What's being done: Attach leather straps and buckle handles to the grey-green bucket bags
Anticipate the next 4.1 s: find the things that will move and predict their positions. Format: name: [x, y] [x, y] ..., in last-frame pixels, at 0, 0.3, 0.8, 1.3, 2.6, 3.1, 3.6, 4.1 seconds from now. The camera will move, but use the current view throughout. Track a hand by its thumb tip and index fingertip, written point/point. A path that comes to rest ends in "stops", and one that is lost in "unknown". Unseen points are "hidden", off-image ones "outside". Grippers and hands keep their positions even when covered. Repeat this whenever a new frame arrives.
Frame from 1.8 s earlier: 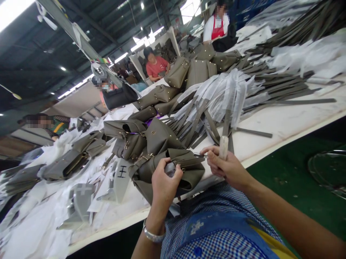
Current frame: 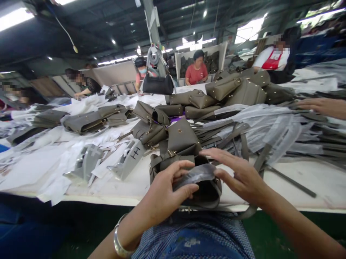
grey-green bucket bag: [187, 183] [184, 180] [155, 192] [167, 186] [174, 187] [170, 189] [166, 192] [171, 186]
tissue-wrapped buckle handle strap: [196, 174] [184, 168] [146, 145] [157, 122] [159, 146] [154, 139] [203, 129] [194, 116]
left hand: [197, 186]/[196, 167] [165, 194]/[171, 183] [137, 157]/[138, 142] [153, 130]/[148, 111] [137, 148]/[139, 133] [160, 148]/[164, 139] [174, 150]/[172, 155] [181, 144]/[183, 148]
right hand: [210, 169]/[201, 153] [212, 155]/[208, 155] [148, 157]/[147, 128] [168, 129]/[166, 118] [171, 151]/[168, 144] [162, 140]/[157, 129] [148, 141]/[139, 139] [234, 73]/[206, 80]

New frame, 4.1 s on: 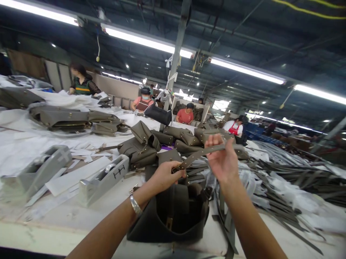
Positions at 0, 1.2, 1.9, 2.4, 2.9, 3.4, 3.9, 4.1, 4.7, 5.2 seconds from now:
grey-green bucket bag: [172, 214] [172, 215] [171, 212] [172, 213] [173, 212] [176, 215] [176, 207] [172, 216] [168, 217] [167, 215]
tissue-wrapped buckle handle strap: [203, 153] [205, 166] [204, 165] [203, 163] [195, 170] [177, 177] [172, 174] [170, 176] [164, 174] [163, 184]
left hand: [186, 172]/[185, 177] [190, 175]/[192, 176] [188, 173]/[193, 169] [182, 185]/[183, 172] [175, 177]/[171, 169] [180, 184]/[178, 173] [173, 178]/[173, 173] [173, 178]/[171, 169] [162, 174]/[160, 168] [159, 193]/[159, 183]
right hand: [233, 137]/[215, 133] [198, 166]/[195, 166] [196, 168]/[192, 167] [223, 153]/[219, 149] unknown

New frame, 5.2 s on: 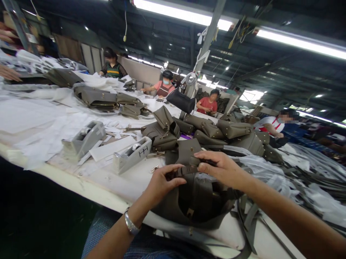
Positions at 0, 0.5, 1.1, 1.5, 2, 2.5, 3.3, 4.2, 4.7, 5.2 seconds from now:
grey-green bucket bag: [195, 201] [193, 202] [192, 204] [193, 203] [194, 202] [197, 205] [194, 204] [212, 208] [221, 214] [217, 217]
tissue-wrapped buckle handle strap: [190, 170] [189, 171] [186, 179] [188, 178] [185, 174] [186, 176] [224, 161] [217, 157] [236, 161] [247, 165]
left hand: [185, 178]/[184, 168] [188, 178]/[185, 169] [194, 186]/[190, 176] [190, 182]/[187, 173] [181, 179]/[177, 175] [182, 177]/[178, 182] [169, 168]/[172, 163] [186, 151]/[186, 163] [194, 161]/[192, 172] [212, 171]/[207, 181]
right hand: [197, 164]/[193, 165] [192, 167]/[202, 175] [186, 175]/[197, 184] [187, 173]/[189, 178] [187, 175]/[183, 169] [189, 178]/[182, 169] [188, 173]/[178, 170] [225, 160]/[221, 151] [250, 167]/[231, 167] [242, 163]/[222, 160]

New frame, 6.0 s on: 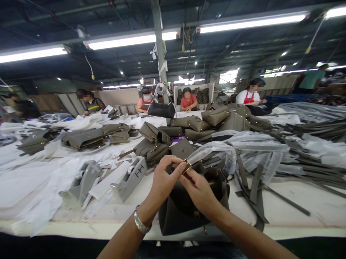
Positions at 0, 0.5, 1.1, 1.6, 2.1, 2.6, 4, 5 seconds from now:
grey-green bucket bag: [192, 205] [207, 211] [263, 230] [242, 182] [254, 193] [251, 192] [255, 195] [244, 244]
tissue-wrapped buckle handle strap: [211, 149] [202, 144] [251, 152] [215, 140] [235, 145] [235, 152] [239, 153] [222, 175]
left hand: [184, 165]/[184, 166] [192, 142]/[198, 156] [260, 145]/[250, 154] [213, 154]/[212, 162] [230, 153]/[231, 159] [235, 172]/[233, 164] [227, 188]/[232, 186] [233, 213]/[234, 215]
right hand: [179, 176]/[174, 166] [192, 171]/[187, 182] [247, 179]/[238, 189] [217, 182]/[212, 197] [229, 171]/[229, 188] [228, 189]/[224, 170] [235, 198]/[232, 170] [240, 208]/[232, 204]

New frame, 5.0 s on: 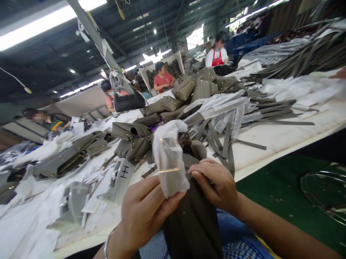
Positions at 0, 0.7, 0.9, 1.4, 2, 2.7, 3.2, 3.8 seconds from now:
grey-green bucket bag: [190, 209] [161, 176] [161, 177] [160, 174] [161, 173] [163, 175] [157, 178] [153, 178]
tissue-wrapped buckle handle strap: [169, 157] [126, 157] [129, 158] [125, 170] [126, 165] [125, 168] [126, 163] [127, 160]
white-handled screwdriver: hidden [198, 148] [198, 148] [198, 148] [198, 148] [198, 148] [195, 145] [189, 171]
left hand: [178, 189]/[181, 189] [158, 166]/[158, 164] [160, 166]/[161, 165] [167, 176]/[162, 171] [164, 171]/[164, 172] [165, 171]/[164, 170] stops
right hand: [193, 177]/[186, 177] [178, 170]/[177, 167] [177, 182]/[177, 175] [173, 176]/[174, 178] [171, 173]/[173, 175] [175, 167]/[176, 167] [194, 151]/[195, 148] [179, 171]/[182, 173]

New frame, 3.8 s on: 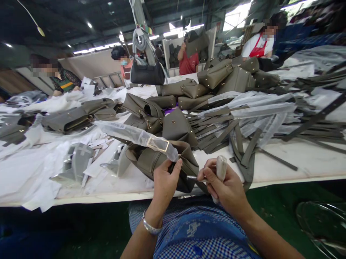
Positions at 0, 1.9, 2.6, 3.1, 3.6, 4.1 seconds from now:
grey-green bucket bag: [165, 165] [154, 166] outside [4, 105] stops
tissue-wrapped buckle handle strap: [141, 138] [156, 149] hidden hidden hidden hidden
white-handled screwdriver: [220, 174] hidden hidden [202, 156] [202, 156] hidden
grey-green bucket bag: [178, 128] [178, 128] [178, 128] [177, 134] [180, 134] [173, 157]
left hand: [181, 160]/[181, 158] [178, 173]/[181, 173] outside [167, 121]/[166, 124] [174, 117]/[173, 116] [183, 164]/[187, 162]

